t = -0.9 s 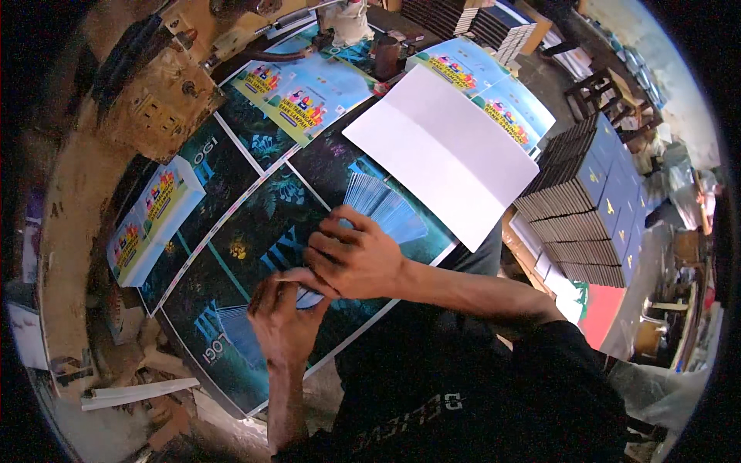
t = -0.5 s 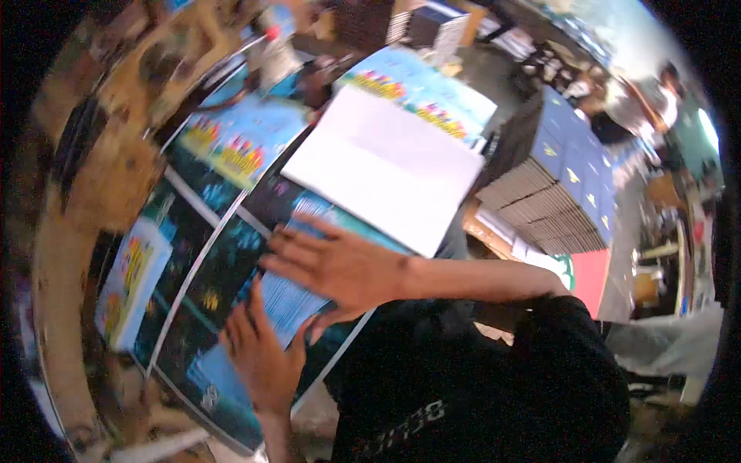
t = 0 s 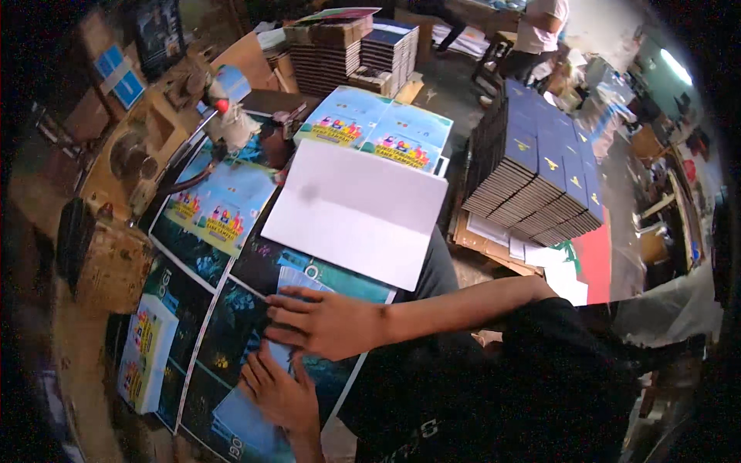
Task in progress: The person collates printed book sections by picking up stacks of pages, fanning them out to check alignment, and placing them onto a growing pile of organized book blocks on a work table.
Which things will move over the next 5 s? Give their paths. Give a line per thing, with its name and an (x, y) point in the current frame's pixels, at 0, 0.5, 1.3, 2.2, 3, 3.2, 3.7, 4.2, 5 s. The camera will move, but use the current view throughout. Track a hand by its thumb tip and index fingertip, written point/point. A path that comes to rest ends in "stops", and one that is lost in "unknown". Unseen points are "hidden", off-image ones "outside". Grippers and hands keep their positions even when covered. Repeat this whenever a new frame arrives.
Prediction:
left hand: (295, 354)/(262, 343) (296, 348)/(269, 341) (290, 342)/(270, 334) (295, 344)/(277, 335) stops
right hand: (300, 355)/(271, 329) (310, 341)/(282, 324) (314, 319)/(289, 302) (338, 290)/(307, 282) (196, 26)/(197, 37) (196, 25)/(196, 36) (170, 34)/(182, 40) (171, 34)/(182, 29) (176, 35)/(181, 35)

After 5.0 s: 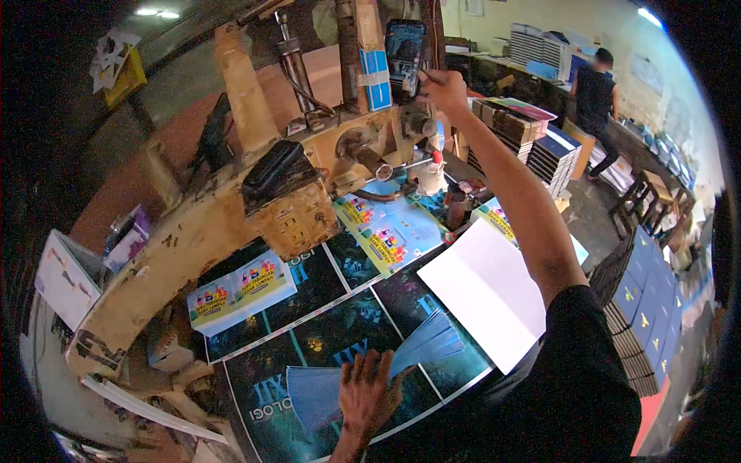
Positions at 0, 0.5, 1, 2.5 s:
right hand: (417, 72)/(417, 73) (411, 72)/(416, 74) (413, 72)/(415, 75) (414, 139)/(425, 101)

